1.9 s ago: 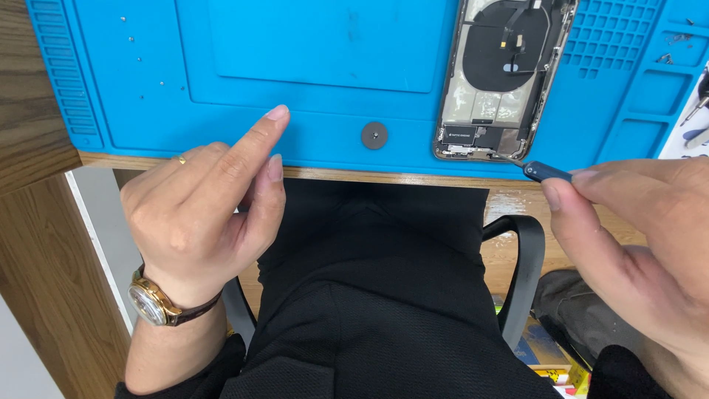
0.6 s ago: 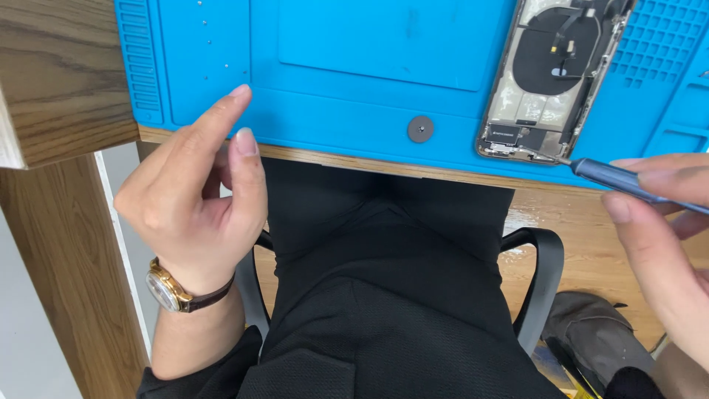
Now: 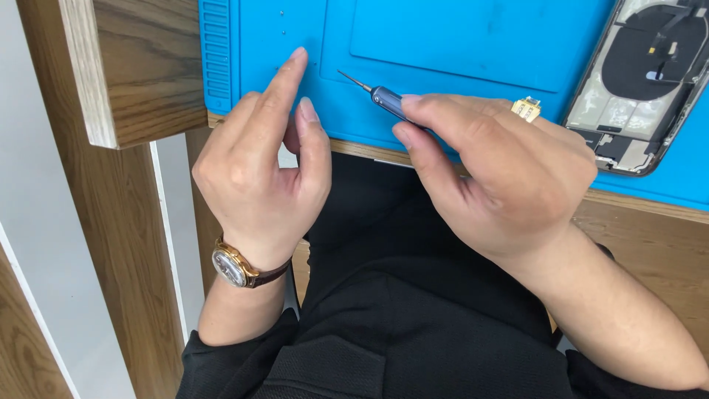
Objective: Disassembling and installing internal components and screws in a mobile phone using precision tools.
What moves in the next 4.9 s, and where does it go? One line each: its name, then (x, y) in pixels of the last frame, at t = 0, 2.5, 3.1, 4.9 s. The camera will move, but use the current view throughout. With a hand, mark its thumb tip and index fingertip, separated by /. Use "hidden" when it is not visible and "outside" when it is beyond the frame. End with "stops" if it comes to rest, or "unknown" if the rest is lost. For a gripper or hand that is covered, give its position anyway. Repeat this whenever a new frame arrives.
left hand: (300, 100)/(303, 55) (503, 187)/(537, 163) (480, 197)/(526, 188) (459, 189)/(520, 187)

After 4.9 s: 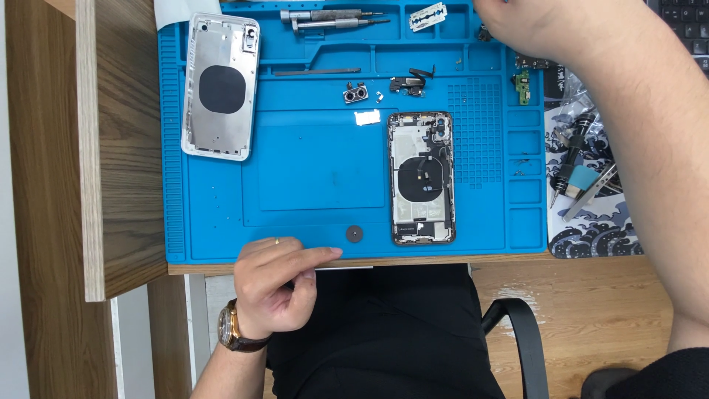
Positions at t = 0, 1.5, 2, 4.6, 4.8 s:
blue precision screwdriver: hidden (523, 233) (513, 222) (554, 251) (541, 249)
left hand: (306, 263)/(337, 255) (430, 224)/(427, 198) (427, 224)/(424, 199) outside outside

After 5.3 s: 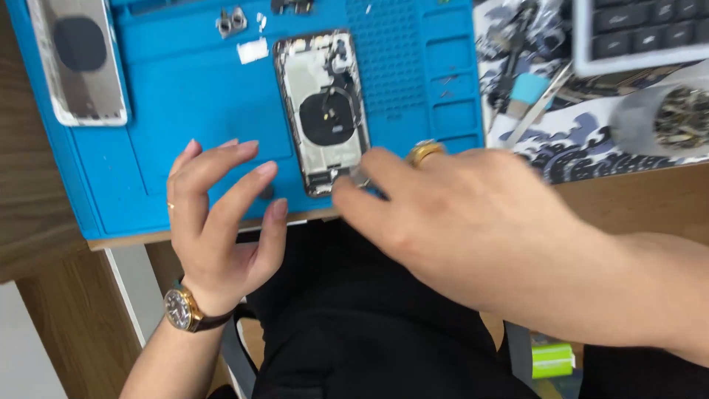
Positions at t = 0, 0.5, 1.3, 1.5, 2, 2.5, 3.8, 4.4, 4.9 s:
blue precision screwdriver: (366, 181) (353, 173) (169, 202) (165, 190) (170, 196) (252, 245) (370, 170) (389, 158) (392, 161)
left hand: (278, 197)/(273, 172) (261, 187)/(278, 183) (64, 205)/outside (68, 205)/outside (73, 197)/outside (82, 187)/outside (291, 166)/(290, 146) (270, 166)/(274, 152) (273, 164)/(273, 152)
right hand: (383, 192)/(376, 189) (366, 198)/(355, 170) (181, 211)/(162, 206) (173, 205)/(159, 196) (179, 222)/(164, 200) (269, 282)/(244, 229) (371, 171)/(376, 158) (369, 184)/(378, 157) (370, 181)/(381, 163)

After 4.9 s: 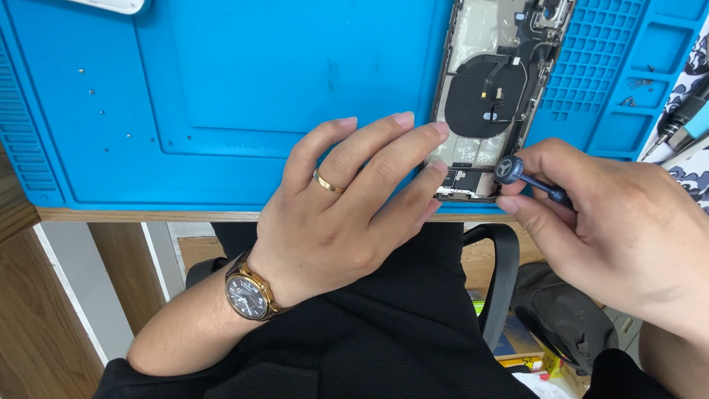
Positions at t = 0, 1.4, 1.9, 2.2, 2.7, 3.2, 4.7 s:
blue precision screwdriver: (551, 191) hidden (611, 251) (604, 239) (593, 221) (587, 216) (593, 210)
thin silver metal bracket: (463, 194) (166, 165) (173, 163) stops
left hand: (440, 188)/(439, 167) (66, 192)/(85, 212) (264, 281)/(256, 238) (457, 205)/(446, 181) (461, 174)/(457, 134) (461, 173)/(457, 130) (492, 177)/(493, 125)

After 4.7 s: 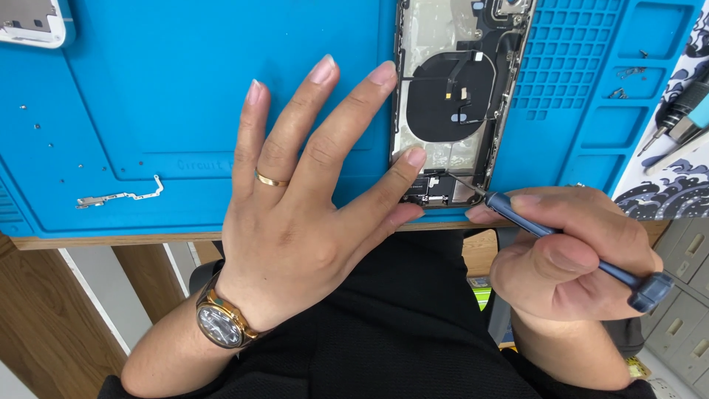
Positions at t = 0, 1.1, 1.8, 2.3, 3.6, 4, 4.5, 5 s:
blue precision screwdriver: (548, 234) (548, 217) (547, 225) (550, 223) (530, 246) (514, 252) (460, 269) (403, 272)
left hand: (437, 198)/(426, 146) (437, 185)/(425, 128) (438, 157)/(449, 135) (431, 138)/(434, 155) (379, 121)/(376, 129) (380, 130)/(365, 165) (350, 171)/(348, 198) (317, 202)/(324, 213)
right hand: (562, 247)/(526, 200) (577, 238)/(531, 199) (566, 241)/(527, 196) (572, 241)/(531, 192) (552, 272)/(514, 217) (532, 268)/(505, 216) (427, 266)/(436, 225) (423, 295)/(410, 264)

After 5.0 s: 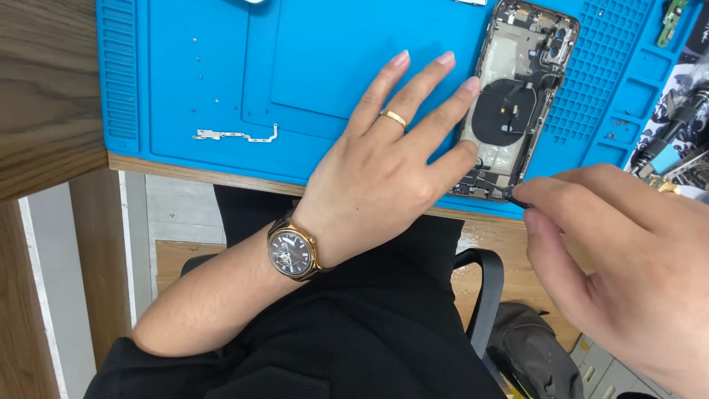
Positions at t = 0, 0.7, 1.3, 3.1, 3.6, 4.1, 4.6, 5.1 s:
blue precision screwdriver: (517, 196) (521, 198) (532, 202) hidden (551, 189) (542, 174) (520, 192) (574, 170)
left hand: (459, 142)/(462, 151) (484, 140)/(470, 151) (480, 121)/(456, 159) (426, 136)/(443, 121) (486, 141)/(473, 146) (484, 140)/(473, 146) (486, 139)/(474, 137) (481, 132)/(469, 142)
right hand: (536, 209)/(521, 192) (527, 234)/(518, 188) (561, 241)/(548, 199) unknown

